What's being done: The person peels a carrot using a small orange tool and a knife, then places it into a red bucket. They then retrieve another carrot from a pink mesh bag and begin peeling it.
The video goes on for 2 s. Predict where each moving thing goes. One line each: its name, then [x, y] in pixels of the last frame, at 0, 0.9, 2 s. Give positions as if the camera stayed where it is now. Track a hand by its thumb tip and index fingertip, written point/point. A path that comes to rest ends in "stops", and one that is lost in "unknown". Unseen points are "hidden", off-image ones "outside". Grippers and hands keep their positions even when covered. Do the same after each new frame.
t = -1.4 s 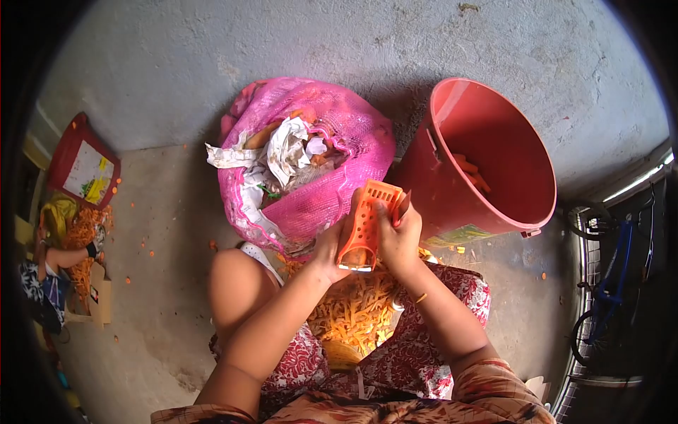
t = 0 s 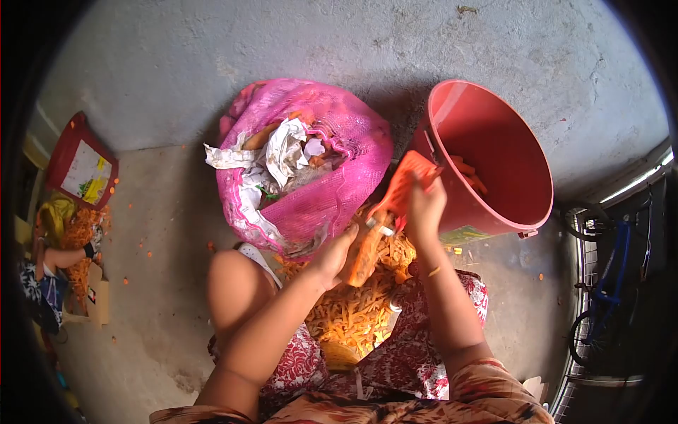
orange plastic peeler: [404, 187] [407, 184] [425, 177]
small red-handled knife: [402, 219] [403, 216] [419, 211]
right hand: [414, 172]/[413, 182] [419, 170]/[417, 177] [440, 164]/[440, 168]

